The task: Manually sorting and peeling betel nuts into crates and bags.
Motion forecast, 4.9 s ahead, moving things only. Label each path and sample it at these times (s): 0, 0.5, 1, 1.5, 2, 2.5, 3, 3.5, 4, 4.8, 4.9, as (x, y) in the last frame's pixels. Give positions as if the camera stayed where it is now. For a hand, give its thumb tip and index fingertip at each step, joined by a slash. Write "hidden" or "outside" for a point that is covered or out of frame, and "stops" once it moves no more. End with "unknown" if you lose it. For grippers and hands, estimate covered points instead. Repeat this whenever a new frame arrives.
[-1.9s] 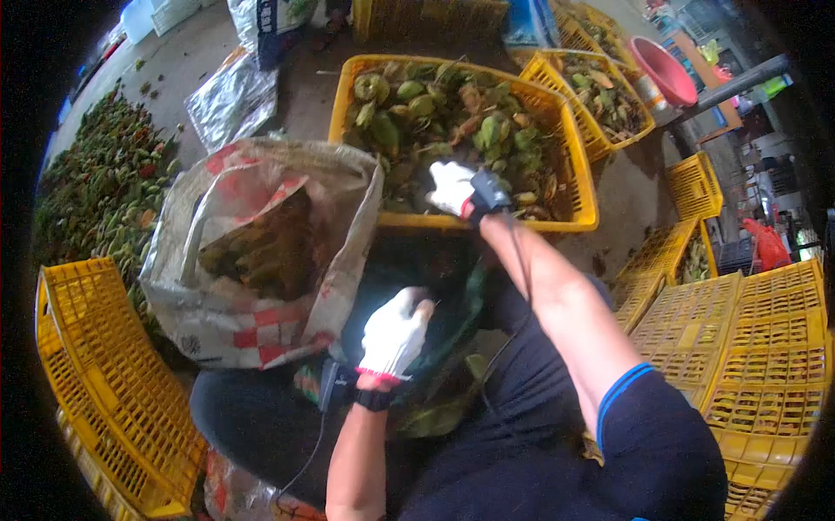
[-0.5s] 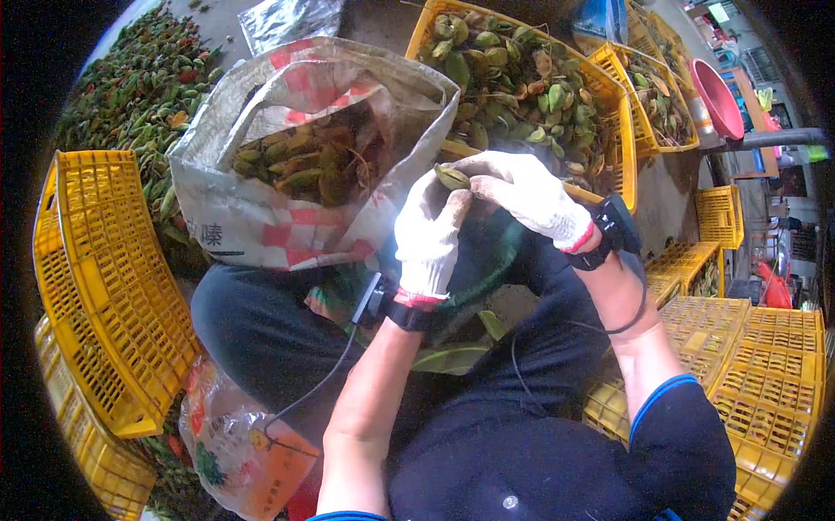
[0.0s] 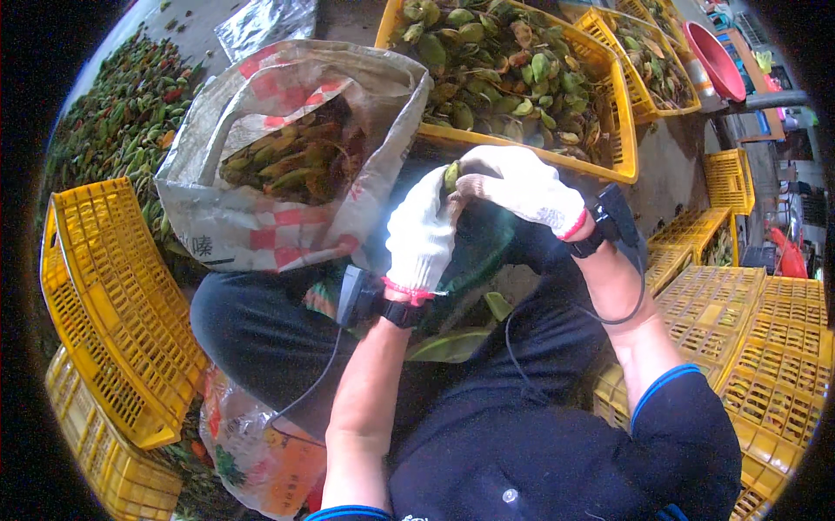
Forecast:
green betel nut pod: (451, 176) (447, 194) (417, 176) hidden hidden hidden hidden hidden hidden hidden hidden
green pod cluster with long stem: hidden hidden hidden hidden (468, 122) (459, 172) (455, 180) (456, 205) (446, 211) (444, 223) (436, 217)
left hand: (459, 193)/(447, 170) (450, 201)/(449, 195) (417, 172)/(431, 197) (369, 156)/(400, 155) (485, 199)/(456, 153) (469, 200)/(447, 166) (465, 197)/(449, 175) (463, 209)/(454, 206) (440, 198)/(441, 213) (415, 191)/(415, 187) (399, 190)/(407, 186)
right hand: (466, 187)/(461, 175) (468, 201)/(447, 181) (475, 192)/(471, 185) (532, 110)/(522, 103) (492, 134)/(489, 123) (471, 176)/(459, 169) (469, 182)/(462, 170) (470, 207)/(450, 185) (454, 193)/(450, 175) (477, 257)/(469, 213) (463, 249)/(456, 209)

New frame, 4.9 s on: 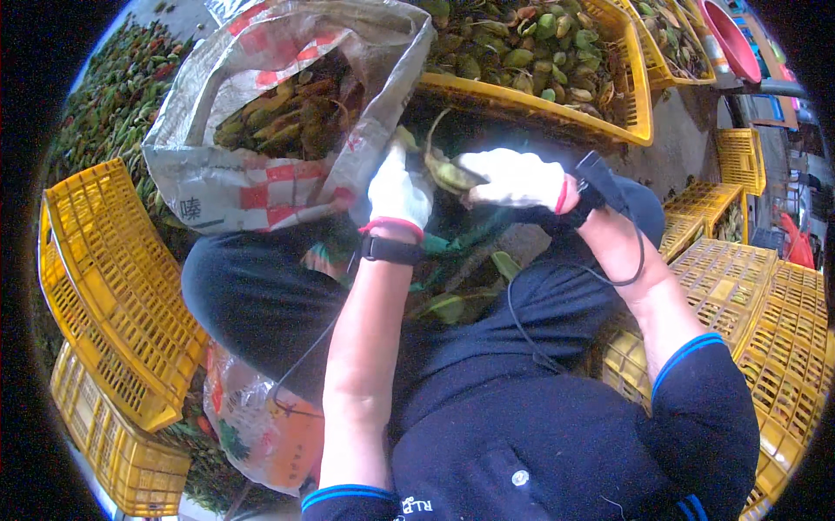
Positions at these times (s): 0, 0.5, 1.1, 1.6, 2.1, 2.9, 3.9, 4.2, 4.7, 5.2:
green pod cluster with long stem: (444, 169) (449, 136) (433, 126) (413, 121) (425, 145) (289, 94) hidden hidden hidden hidden
light green betel nut pod: hidden hidden hidden hidden hidden hidden (536, 77) (491, 137) (479, 136) (474, 136)
left hand: (404, 141)/(413, 138) (449, 146)/(426, 131) (444, 145)/(405, 100) (428, 154)/(414, 143) (451, 164)/(430, 158) (303, 113)/(287, 113) (488, 150)/(464, 106) (497, 157)/(491, 126) (481, 149)/(471, 137) (467, 136)/(471, 138)
right hand: (472, 203)/(465, 162) (488, 147)/(471, 153) (460, 167)/(449, 140) (437, 163)/(431, 147) (453, 165)/(447, 152) (570, 73)/(567, 71) (563, 63)/(556, 69) (520, 100)/(506, 113) (486, 133)/(476, 120) (490, 141)/(473, 123)

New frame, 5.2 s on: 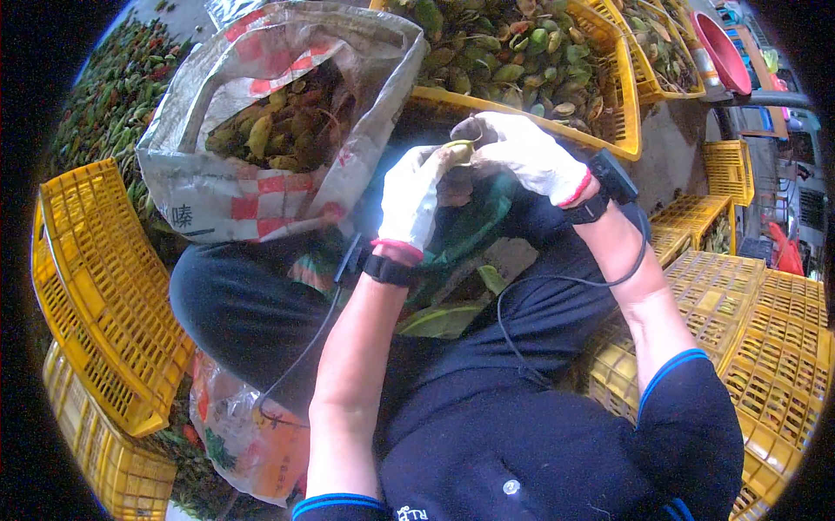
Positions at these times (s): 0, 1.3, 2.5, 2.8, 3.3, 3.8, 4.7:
light green betel nut pod: (458, 151) (356, 97) hidden hidden hidden hidden hidden
left hand: (451, 151)/(456, 153) (350, 110)/(371, 101) (454, 154)/(454, 140) (439, 147)/(447, 142) (445, 196)/(432, 194) (438, 192)/(430, 193) (368, 120)/(371, 108)
right hand: (474, 157)/(457, 138) (533, 93)/(524, 78) (476, 143)/(461, 141) (471, 148)/(456, 138) (456, 206)/(451, 193) (446, 201)/(430, 185) (500, 98)/(516, 92)

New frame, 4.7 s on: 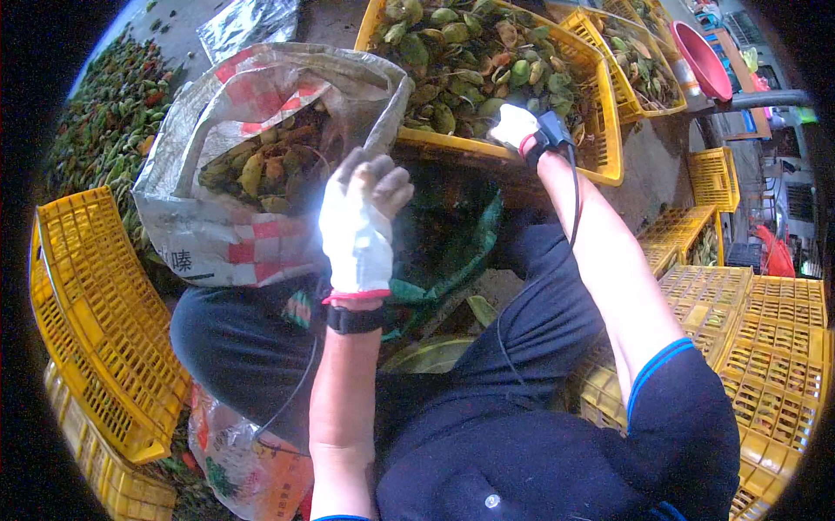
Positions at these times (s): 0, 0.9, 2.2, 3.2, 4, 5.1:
left hand: (359, 167)/(361, 153) (421, 186)/(413, 171) (402, 226)/(408, 218) (430, 212)/(431, 202) (423, 214)/(414, 206) (431, 197)/(440, 177)
right hand: (486, 132)/(501, 125) (492, 133)/(509, 130) (425, 244)/(402, 222) (422, 218)/(419, 207) (491, 62)/(492, 57) (458, 183)/(442, 167)

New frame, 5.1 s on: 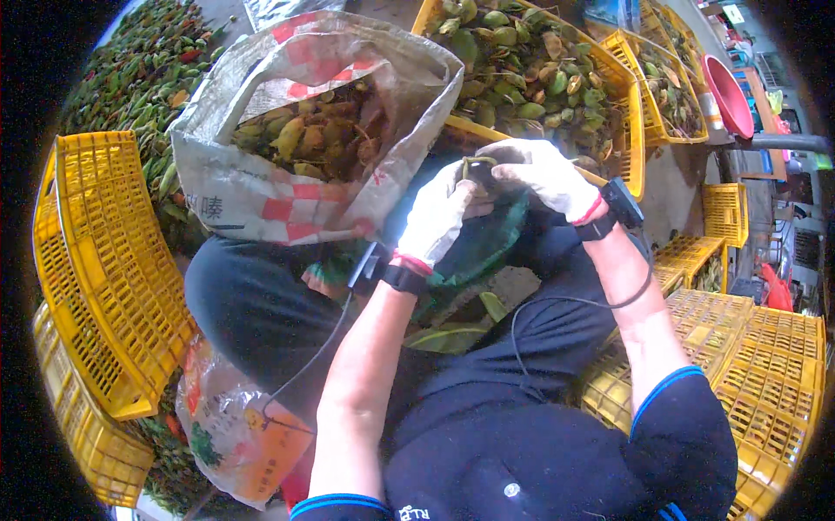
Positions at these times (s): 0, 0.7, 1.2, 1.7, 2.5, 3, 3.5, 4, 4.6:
olive green betel nut pod: (476, 169) (459, 185) (452, 165) hidden hidden hidden hidden hidden hidden
yellow-green pod with stem: hidden hidden hidden hidden (549, 74) (454, 161) (464, 167) (462, 162) (459, 157)
left hand: (469, 183)/(477, 167) (457, 196)/(448, 172) (449, 176)/(434, 158) (427, 129)/(438, 120) (477, 168)/(467, 150) (468, 173)/(448, 158) (462, 178)/(459, 167) (463, 190)/(455, 192) (438, 148)/(460, 153)
right hand: (497, 173)/(481, 157) (464, 190)/(450, 166) (510, 128)/(505, 124) (543, 136)/(551, 132) (566, 93)/(561, 86) (481, 177)/(473, 164) (482, 177)/(466, 151) (466, 195)/(451, 178) (460, 226)/(445, 190)

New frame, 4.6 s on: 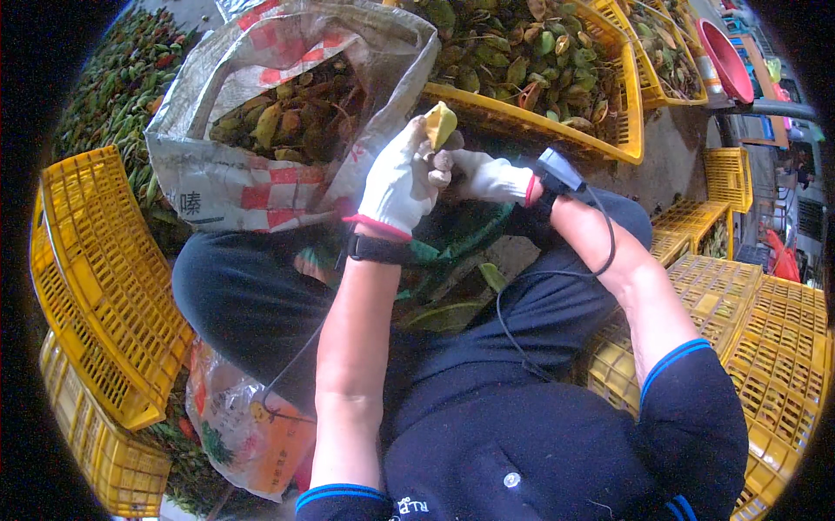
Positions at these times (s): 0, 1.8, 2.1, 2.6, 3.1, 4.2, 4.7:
split green betel nut pod: hidden (441, 127) (448, 134) (441, 153) (290, 95) hidden hidden
yellow-brown betel nut pod: hidden hidden hidden hidden hidden (467, 131) (431, 175)
left hand: (417, 118)/(441, 121) (448, 142)/(416, 112) (437, 148)/(424, 137) (442, 158)/(428, 173) (293, 105)/(278, 88) (460, 148)/(450, 130) (436, 170)/(426, 179)
right hand: (450, 197)/(432, 161) (463, 136)/(446, 106) (450, 158)/(440, 131) (451, 150)/(439, 140) (456, 173)/(454, 157) (480, 138)/(462, 122) (444, 186)/(431, 163)

